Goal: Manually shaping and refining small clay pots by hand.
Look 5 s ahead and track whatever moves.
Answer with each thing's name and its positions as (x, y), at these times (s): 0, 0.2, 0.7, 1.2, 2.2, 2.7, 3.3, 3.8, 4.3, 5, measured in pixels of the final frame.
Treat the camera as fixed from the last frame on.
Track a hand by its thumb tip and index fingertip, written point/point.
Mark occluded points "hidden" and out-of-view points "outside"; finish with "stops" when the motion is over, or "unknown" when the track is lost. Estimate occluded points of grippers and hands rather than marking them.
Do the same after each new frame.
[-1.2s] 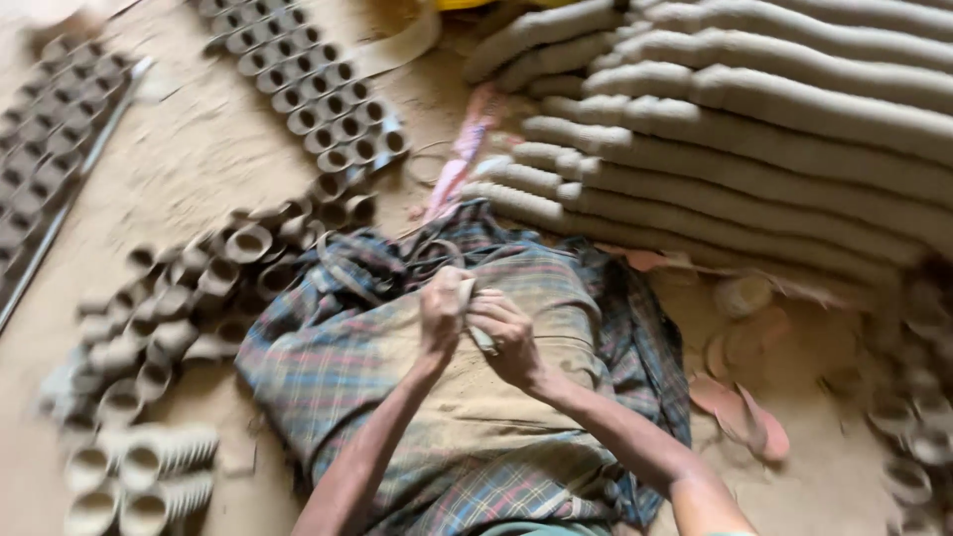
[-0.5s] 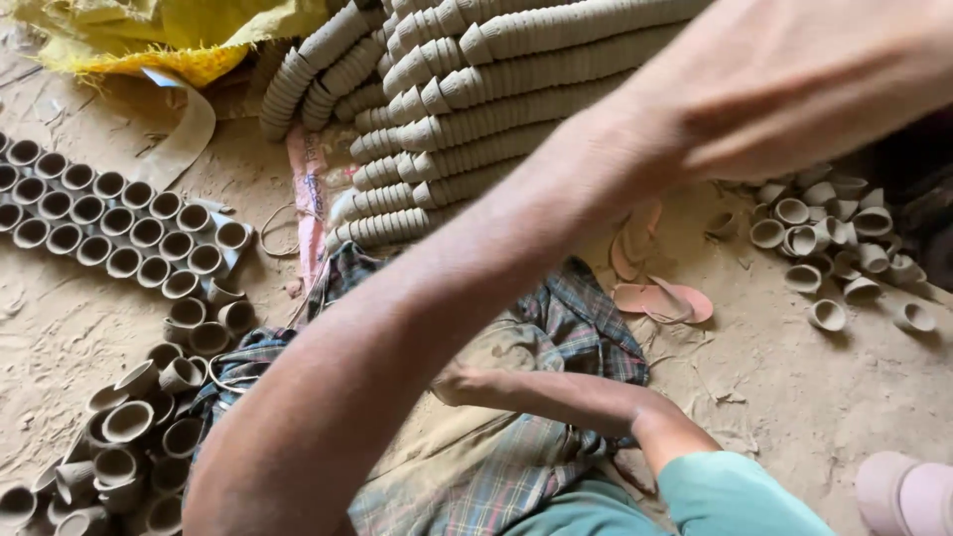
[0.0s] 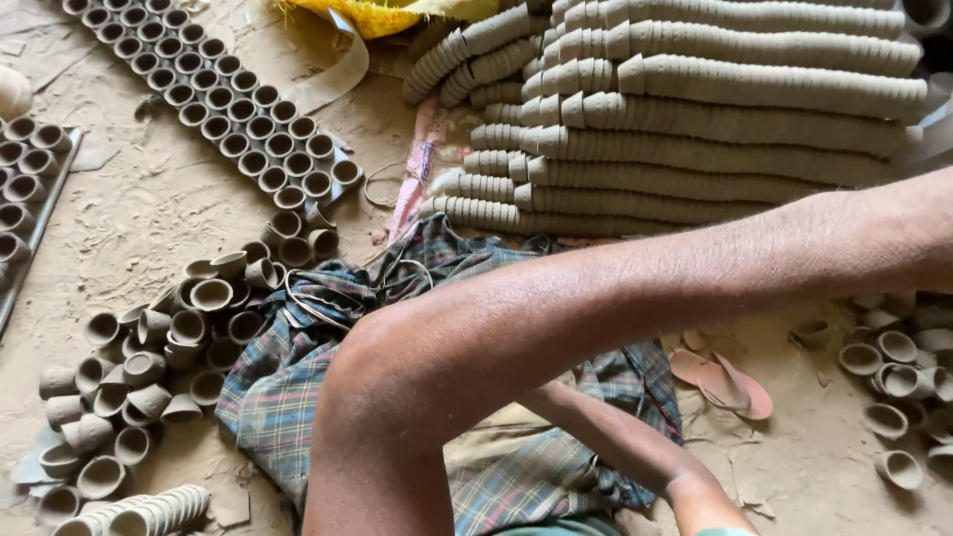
small clay pot: hidden hidden hidden hidden hidden (456, 344) (420, 315) (430, 311) (420, 310) (396, 303)
small flat smoothing pad: hidden hidden hidden hidden hidden hidden (457, 341) (471, 313) (448, 334) (431, 274)
left hand: (689, 110)/(694, 52) (549, 172)/(565, 126) (603, 234)/(630, 198) outside (817, 212)/(854, 128) (712, 191)/(712, 113) (398, 299)/(431, 298) (423, 300)/(435, 298) (412, 288)/(428, 291) (372, 278)/(407, 283)
right hand: (420, 341)/(412, 345) (463, 349)/(453, 352) (508, 346)/(496, 344) (408, 338)/(395, 338) (441, 328)/(427, 327) (445, 319)/(432, 315) (444, 331)/(434, 322) (451, 336)/(446, 349) (435, 331)/(438, 333) (426, 312)/(407, 306)

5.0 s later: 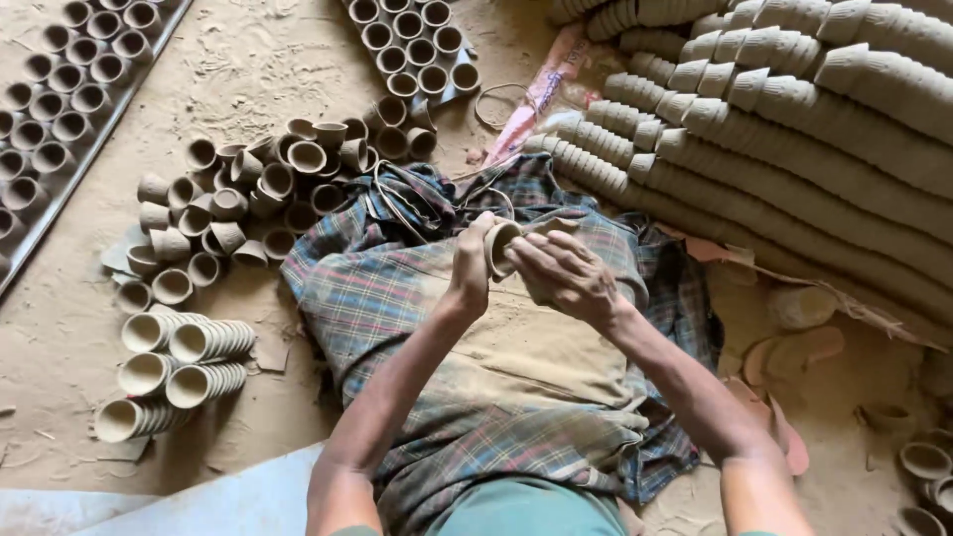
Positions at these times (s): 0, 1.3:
small clay pot: (502, 247) (527, 247)
small flat smoothing pad: (551, 231) (540, 283)
left hand: (486, 214)/(517, 231) (522, 216)/(536, 231)

